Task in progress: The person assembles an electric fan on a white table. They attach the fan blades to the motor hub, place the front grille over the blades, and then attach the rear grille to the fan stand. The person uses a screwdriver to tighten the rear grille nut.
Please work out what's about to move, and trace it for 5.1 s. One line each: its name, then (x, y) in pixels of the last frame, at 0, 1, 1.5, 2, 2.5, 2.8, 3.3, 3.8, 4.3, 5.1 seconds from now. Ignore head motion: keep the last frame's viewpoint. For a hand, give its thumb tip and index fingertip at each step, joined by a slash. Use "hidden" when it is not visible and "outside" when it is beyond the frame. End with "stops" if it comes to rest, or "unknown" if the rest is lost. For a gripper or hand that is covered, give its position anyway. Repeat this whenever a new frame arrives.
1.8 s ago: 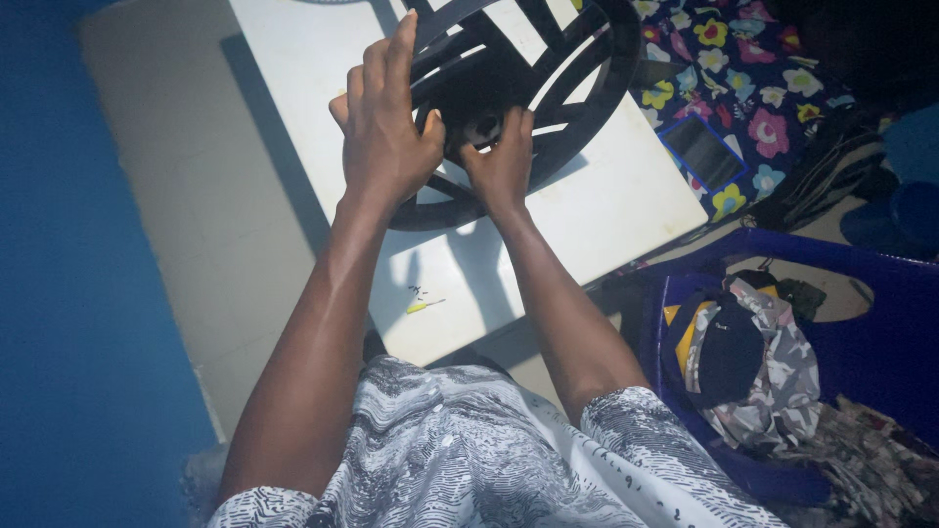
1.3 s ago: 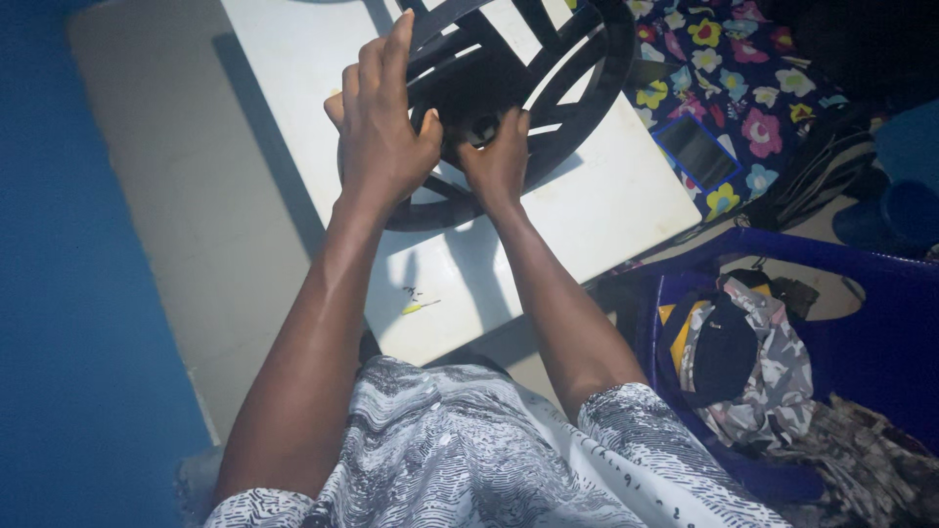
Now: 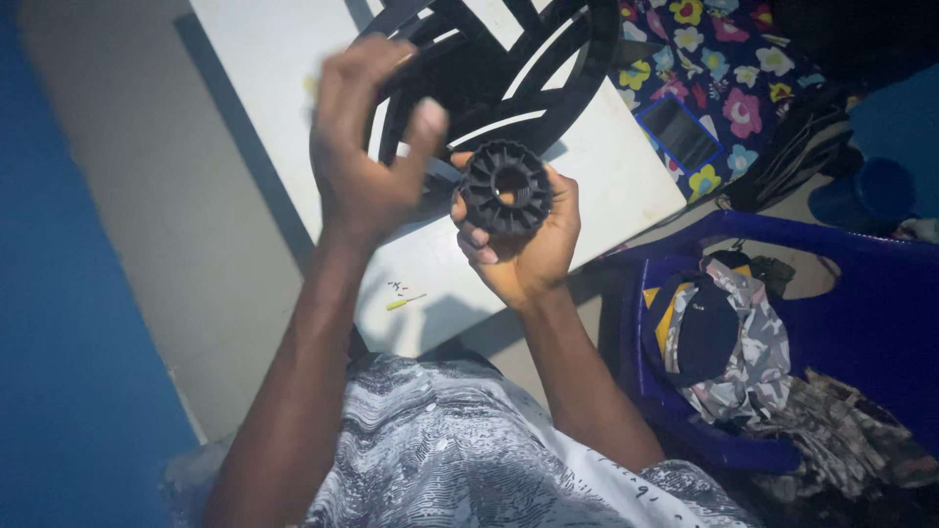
black ribbed plastic nut: (506, 188) (294, 229) (303, 236) (353, 239) (372, 240) (375, 241) (369, 237) (338, 227) (333, 225) (320, 241)
small yellow screwdriver: (402, 302) (375, 311) (412, 244) (348, 230) (355, 252) (335, 257) (308, 260) (267, 248) (223, 261) (227, 285)
left hand: (435, 127)/(410, 48) (334, 280)/(297, 187) (329, 295)/(325, 200) (307, 204)/(373, 213) (325, 207)/(396, 217) (329, 200)/(397, 215) (328, 187)/(395, 216) (296, 171)/(379, 213) (305, 164)/(361, 206) (303, 171)/(372, 219)
right hand: (549, 159)/(465, 159) (396, 307)/(395, 297) (429, 252)/(439, 229) (418, 222)/(431, 197) (400, 244)/(401, 235) (388, 248)/(386, 238) (383, 251)/(373, 230) (366, 241)/(368, 220) (359, 276)/(328, 226) (370, 271)/(323, 244)

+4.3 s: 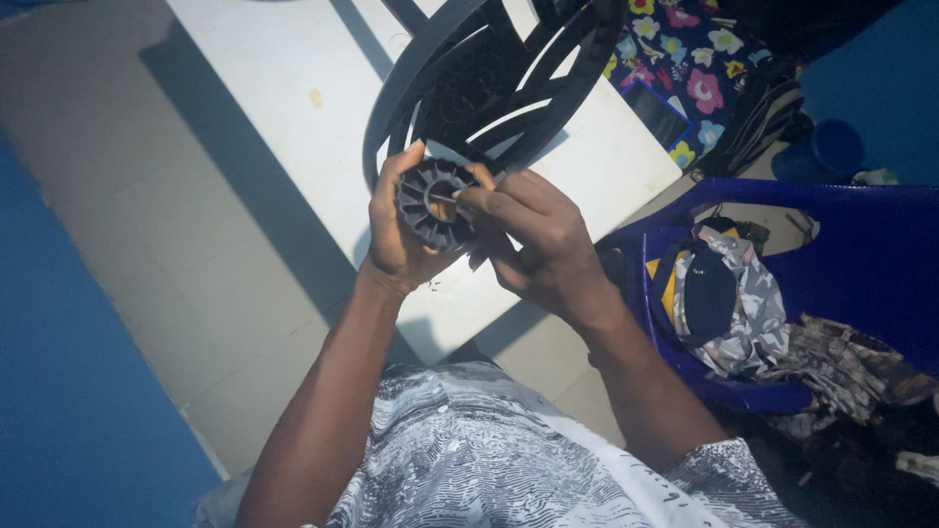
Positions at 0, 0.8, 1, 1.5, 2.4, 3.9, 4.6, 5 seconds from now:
black ribbed plastic nut: (439, 202) (442, 213) (441, 206) (443, 194) (407, 198) (385, 228) (429, 202) (504, 165)
small yellow screwdriver: (464, 204) (465, 220) (467, 203) (481, 196) (498, 169) (433, 295) stops
left hand: (406, 150)/(468, 180) (420, 151)/(493, 186) (413, 146)/(500, 186) (409, 144)/(481, 163) (363, 157)/(440, 168) (343, 189)/(418, 200) (388, 161)/(461, 165) (465, 155)/(501, 138)
right hand: (481, 242)/(464, 194) (488, 236)/(462, 210) (476, 235)/(461, 194) (480, 211)/(480, 188) (519, 176)/(505, 170) (442, 298)/(451, 294) (485, 218)/(485, 198) (491, 203)/(514, 131)

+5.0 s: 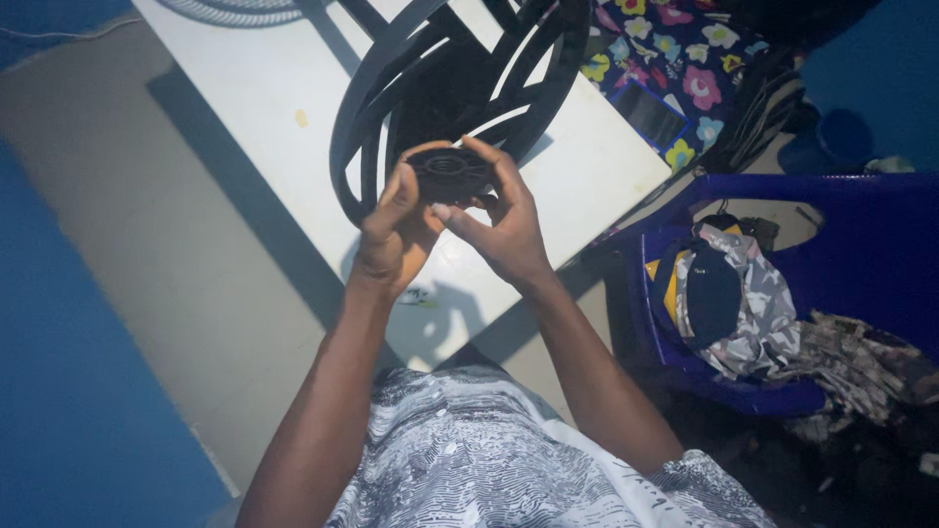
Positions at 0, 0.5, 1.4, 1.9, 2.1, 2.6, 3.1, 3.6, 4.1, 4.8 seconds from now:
black ribbed plastic nut: (449, 175) (506, 150) (470, 116) (470, 109) (468, 110) (467, 111) (465, 109) (463, 109) (465, 110) (459, 116)
left hand: (401, 168)/(445, 148) (473, 159)/(489, 150) (437, 18)/outside stops
right hand: (438, 213)/(461, 141) (490, 178)/(516, 113) (448, 135)/(484, 94) (452, 127)/(481, 89) (451, 127)/(479, 91) (452, 124)/(478, 98) (456, 111)/(482, 98) (460, 111)/(480, 99) (461, 109)/(476, 100) (488, 98)/(448, 134)

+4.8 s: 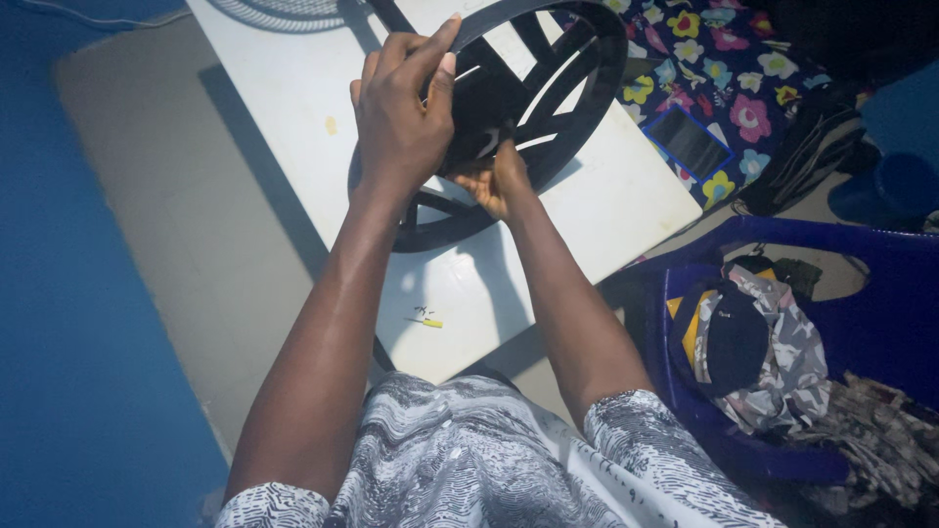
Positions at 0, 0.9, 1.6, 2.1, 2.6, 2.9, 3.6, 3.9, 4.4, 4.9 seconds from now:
right hand: (510, 129)/(467, 160) (507, 133)/(474, 152) (476, 149)/(492, 127) (483, 146)/(512, 127) (474, 173)/(473, 142) (472, 155)/(501, 126) (468, 176)/(485, 133) (476, 174)/(473, 143) (486, 135)/(484, 139) (466, 181)/(479, 143)

